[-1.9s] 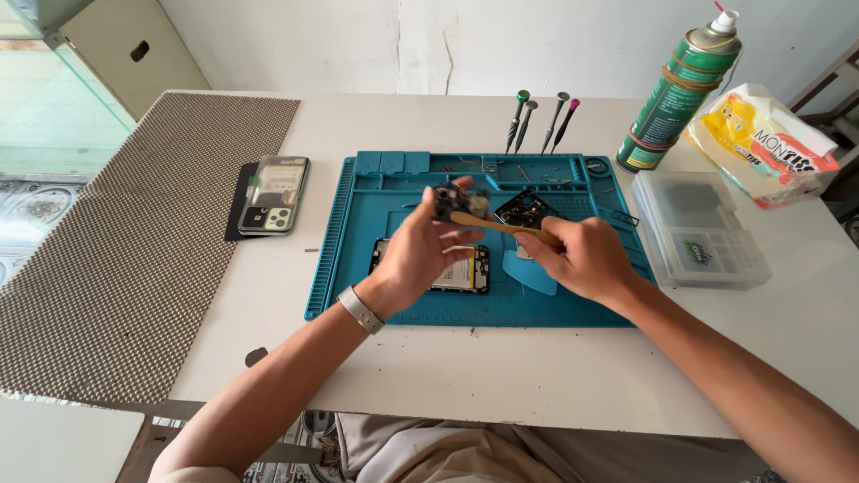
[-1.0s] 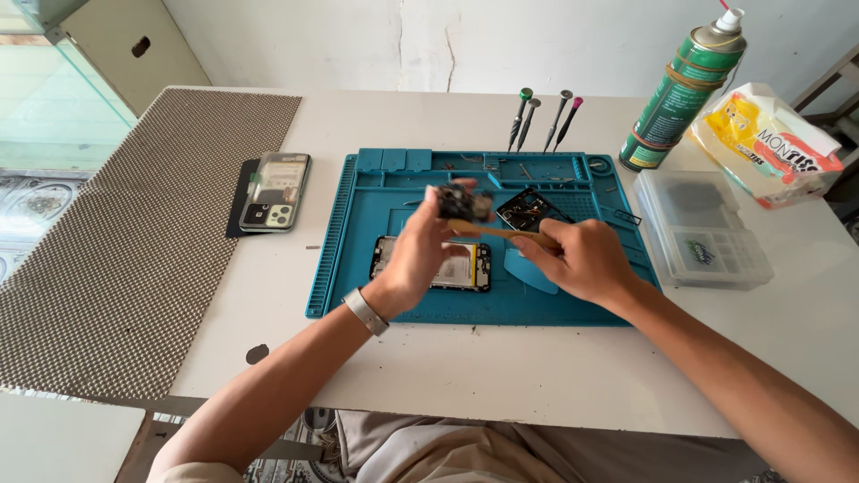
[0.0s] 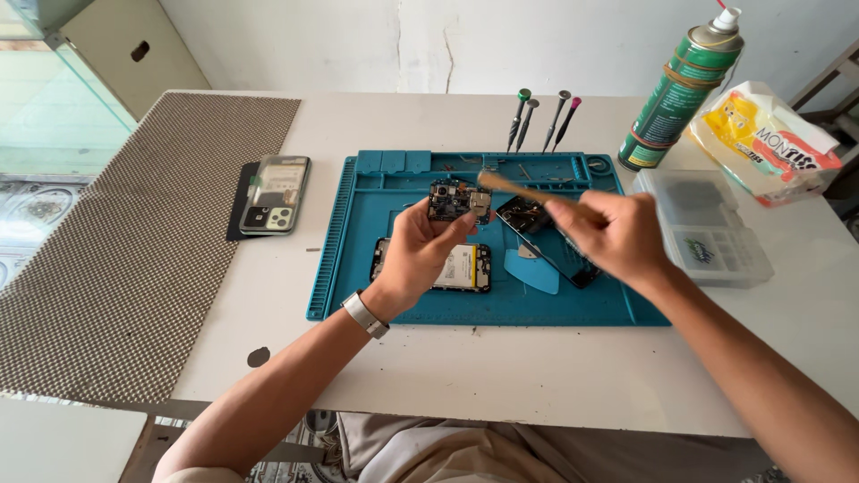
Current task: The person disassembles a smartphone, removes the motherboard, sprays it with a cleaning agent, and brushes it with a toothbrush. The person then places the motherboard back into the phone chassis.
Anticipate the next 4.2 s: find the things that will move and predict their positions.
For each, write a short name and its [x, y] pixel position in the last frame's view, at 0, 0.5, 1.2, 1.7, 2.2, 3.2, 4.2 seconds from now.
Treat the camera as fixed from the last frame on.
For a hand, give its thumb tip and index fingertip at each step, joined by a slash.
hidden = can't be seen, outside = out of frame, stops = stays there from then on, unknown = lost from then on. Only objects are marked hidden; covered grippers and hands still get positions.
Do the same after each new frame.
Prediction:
smartphone motherboard: [460, 203] [471, 210] [469, 215] [463, 208] [455, 205] [449, 202] [391, 171]
wooden toothbrush: [545, 200] [555, 193] [552, 193] [553, 191] [533, 217] [539, 202] [537, 220]
left hand: [473, 219]/[479, 205] [478, 228]/[489, 218] [473, 224]/[484, 218] [475, 226]/[476, 213] [473, 223]/[471, 209] [467, 223]/[461, 204] [401, 164]/[409, 172]
right hand: [555, 211]/[589, 240] [564, 201]/[605, 232] [560, 202]/[601, 236] [565, 201]/[598, 241] [542, 223]/[582, 251] [548, 216]/[587, 244] [539, 224]/[580, 248]

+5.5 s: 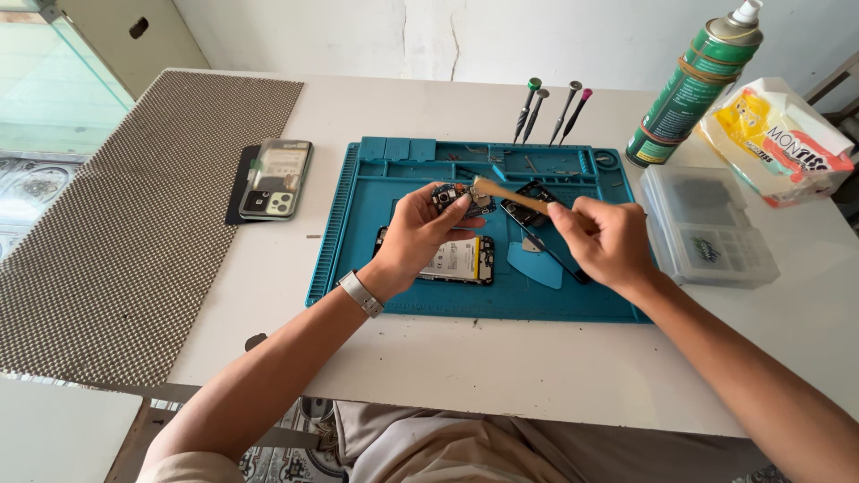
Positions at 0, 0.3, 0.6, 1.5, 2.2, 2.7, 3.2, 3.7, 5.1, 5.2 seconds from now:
smartphone motherboard: [463, 200] [465, 205] [469, 209] [465, 207] [467, 211] [468, 217] [477, 225] [475, 219] [449, 185] [449, 184]
wooden toothbrush: [538, 205] [538, 209] [533, 215] [536, 210] [533, 210] [534, 209] [522, 223] [523, 223] [538, 209] [538, 210]
left hand: [466, 201]/[471, 201] [465, 204]/[467, 197] [468, 206]/[469, 202] [466, 205]/[461, 205] [470, 213]/[461, 209] [471, 216]/[466, 209] [482, 234]/[475, 201] [479, 229]/[467, 181] [456, 195]/[454, 166] [458, 197]/[455, 168]
right hand: [555, 208]/[587, 242] [550, 212]/[586, 245] [548, 216]/[583, 249] [547, 213]/[588, 244] [546, 214]/[584, 249] [545, 217]/[578, 247] [537, 226]/[566, 255] [533, 227]/[566, 254] [554, 208]/[592, 243] [551, 211]/[592, 244]

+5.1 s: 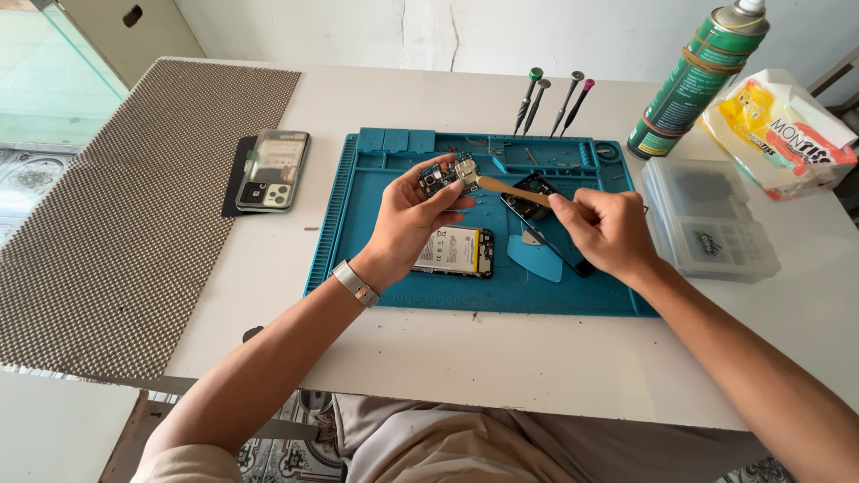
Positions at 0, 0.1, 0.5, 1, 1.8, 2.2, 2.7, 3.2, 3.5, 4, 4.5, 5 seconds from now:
smartphone motherboard: [448, 176] [448, 174] [456, 185] [459, 185] [465, 194] [450, 187] [389, 186] [354, 219] [354, 218] [372, 229] [377, 229] [370, 224]
wooden toothbrush: [540, 200] [539, 201] [537, 198] [549, 175] [520, 215] [557, 171] [531, 195] [483, 222] [487, 221] stops
left hand: [456, 185]/[454, 156] [458, 187]/[455, 159] [467, 196]/[471, 184] [464, 194]/[470, 179] [445, 174]/[471, 190] [435, 168]/[455, 167] [386, 170]/[389, 163] [345, 207]/[355, 195] [341, 205]/[346, 198] [360, 215]/[363, 208] [365, 214]/[370, 206] [360, 209]/[364, 201]
right hand: [555, 199]/[593, 234] [552, 202]/[594, 235] [548, 201]/[586, 234] [561, 183]/[583, 218] [533, 217]/[563, 241] [571, 177]/[598, 217] [547, 199]/[588, 232] [502, 237]/[524, 215] [420, 232]/[424, 208] [405, 217]/[410, 214] [403, 230]/[398, 224] [406, 280]/[392, 248]

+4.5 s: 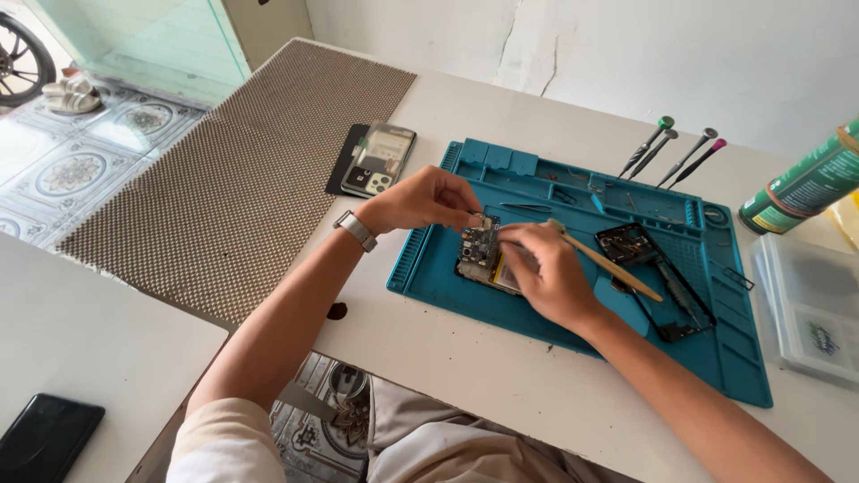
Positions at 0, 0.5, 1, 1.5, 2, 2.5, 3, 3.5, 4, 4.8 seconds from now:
left hand: [474, 224]/[477, 216] [469, 217]/[472, 210] [472, 221]/[472, 216] [475, 223]/[474, 219] [474, 223]/[472, 219] [473, 231]/[474, 225] [474, 232]/[475, 228] [475, 236]/[475, 230] [477, 250]/[473, 233] [484, 263]/[471, 233]
right hand: [506, 248]/[502, 240] [499, 297]/[492, 262] [495, 301]/[494, 268] [496, 302]/[498, 272] stops

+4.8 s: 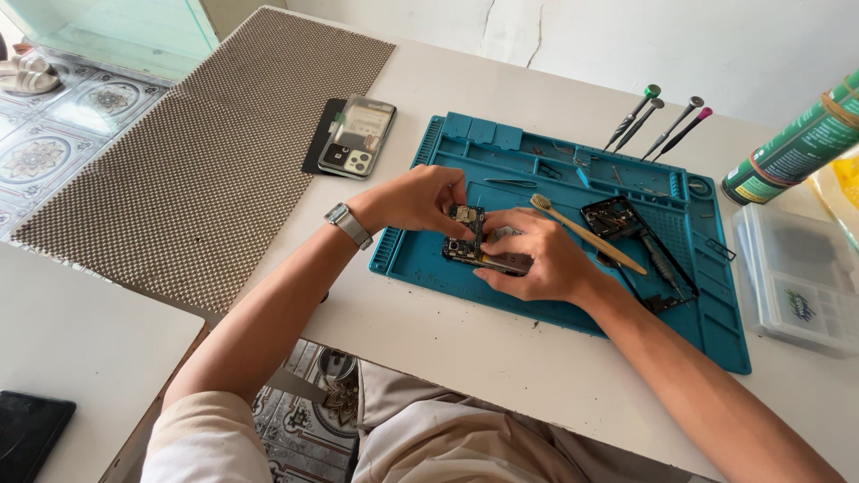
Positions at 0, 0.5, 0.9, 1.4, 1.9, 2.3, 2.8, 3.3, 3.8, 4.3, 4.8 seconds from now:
left hand: [467, 242]/[453, 211] [469, 244]/[458, 213] [467, 244]/[453, 214] [466, 244]/[450, 213] [468, 247]/[449, 219] [468, 248]/[463, 218] [462, 225]/[457, 205] [464, 219]/[458, 207] [454, 204]/[453, 198] [452, 213]/[451, 205] [456, 243]/[450, 205]
right hand: [485, 277]/[486, 254] [485, 276]/[487, 254] [487, 268]/[502, 258] [484, 263]/[493, 236] [482, 262]/[494, 225] [481, 262]/[493, 225] [480, 263]/[490, 221] [474, 270]/[477, 229] [471, 271]/[475, 229] [469, 273]/[466, 226] [475, 276]/[478, 246]

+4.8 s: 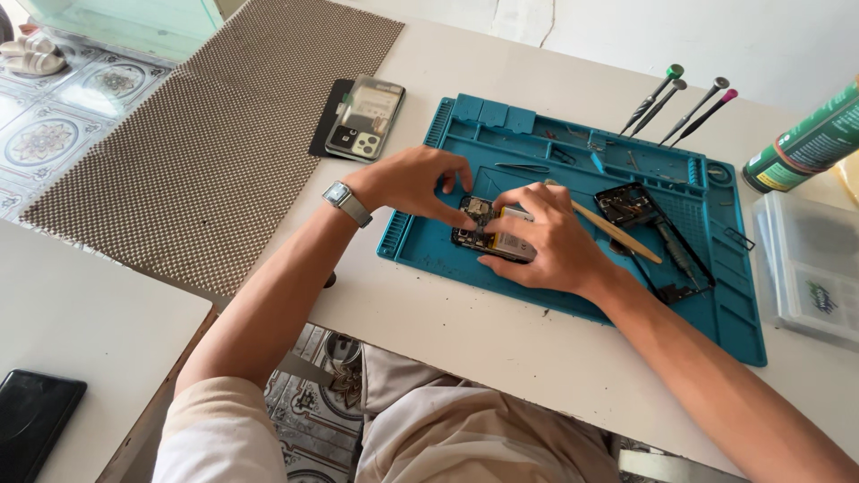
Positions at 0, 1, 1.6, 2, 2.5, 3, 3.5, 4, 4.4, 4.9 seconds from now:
left hand: [465, 231]/[459, 192] [482, 219]/[458, 193] [486, 212]/[457, 194] [486, 212]/[459, 194] [484, 222]/[461, 193] [484, 223]/[465, 195] [490, 222]/[468, 192] [488, 221]/[469, 193] [491, 223]/[468, 194] [496, 218]/[473, 189]
right hand: [484, 265]/[488, 235] [490, 246]/[506, 213] [482, 241]/[498, 215] [481, 242]/[502, 210] [492, 261]/[500, 240] [491, 264]/[497, 238] [496, 264]/[502, 242] [493, 264]/[504, 240] stops

